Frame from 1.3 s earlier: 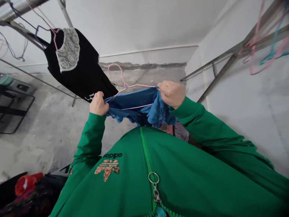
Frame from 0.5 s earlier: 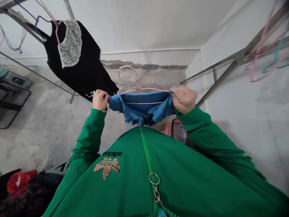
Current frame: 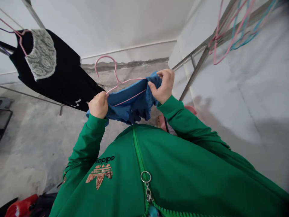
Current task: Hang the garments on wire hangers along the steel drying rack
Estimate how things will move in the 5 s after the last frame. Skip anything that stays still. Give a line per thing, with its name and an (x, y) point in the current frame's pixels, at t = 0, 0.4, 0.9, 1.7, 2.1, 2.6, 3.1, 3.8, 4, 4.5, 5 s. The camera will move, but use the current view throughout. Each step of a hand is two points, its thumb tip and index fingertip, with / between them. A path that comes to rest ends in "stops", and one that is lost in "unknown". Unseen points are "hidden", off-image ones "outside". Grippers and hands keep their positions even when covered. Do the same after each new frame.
blue ruffled dress: (131, 104) (124, 107) (115, 106) (121, 106) (128, 105) (126, 105) (123, 104) (129, 114) (133, 114) (103, 106) (80, 93)
pink wire hanger: (121, 86) (120, 87) (105, 85) (108, 93) (112, 85) (118, 80) (124, 75) (120, 90) (117, 91) (55, 50) (21, 34)
left hand: (106, 95)/(107, 97) (102, 95)/(104, 99) (91, 93)/(94, 96) (92, 97)/(95, 95) (92, 105)/(93, 100) (82, 100)/(82, 103) (73, 97)/(77, 101) (95, 100)/(98, 100) (95, 96)/(99, 96) (91, 117)/(92, 113) (86, 131)/(90, 129)
right hand: (147, 84)/(153, 75) (150, 83)/(148, 81) (142, 93)/(142, 92) (140, 91)/(137, 92) (145, 79)/(143, 80) (152, 79)/(150, 81) (156, 80)/(153, 80) (152, 100)/(150, 98) (149, 108)/(154, 112) (88, 72)/(95, 76) (52, 62)/(60, 67)

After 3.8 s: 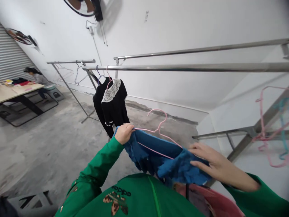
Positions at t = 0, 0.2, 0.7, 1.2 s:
blue ruffled dress: (158, 160) (163, 163) (143, 140) (123, 118)
pink wire hanger: (158, 133) (156, 133) (135, 96) (118, 81)
left hand: (134, 130)/(134, 130) (135, 127)/(136, 128) (121, 141)/(123, 138) (108, 150)/(111, 150)
right hand: (189, 160)/(186, 157) (187, 167)/(189, 175) (148, 114)/(147, 116) (121, 95)/(124, 99)

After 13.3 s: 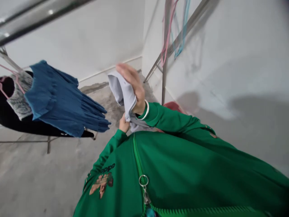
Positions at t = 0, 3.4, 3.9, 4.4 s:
light grey hoodie: (126, 99) (122, 119) (128, 98) (126, 119)
left hand: (130, 115)/(129, 113) (127, 155)/(129, 160) (118, 149)/(120, 144) (113, 131)/(110, 130)

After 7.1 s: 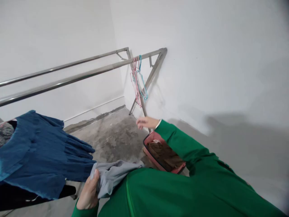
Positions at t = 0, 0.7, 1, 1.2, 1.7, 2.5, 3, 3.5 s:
light grey hoodie: (113, 174) (111, 187) (114, 181) (117, 177) (107, 166) (106, 159) stops
pink wire hanger: (135, 86) (133, 84) (132, 83) (133, 87) (138, 138) (131, 152) (136, 139) (131, 149)
left hand: (102, 167)/(107, 164) (103, 178)/(105, 178) unknown

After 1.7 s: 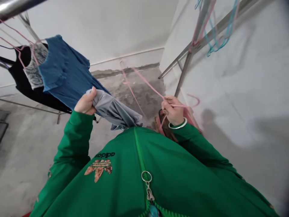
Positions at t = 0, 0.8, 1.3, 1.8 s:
light grey hoodie: (115, 112) (115, 105) stops
pink wire hanger: (156, 99) (142, 110) (152, 100) (143, 107)
left hand: (97, 85)/(103, 93) (110, 85)/(110, 94) (98, 84)/(101, 92) (101, 85)/(107, 92)
right hand: (164, 102)/(164, 99) (142, 110)/(138, 111) (157, 98)/(155, 100) (145, 106)/(141, 109)

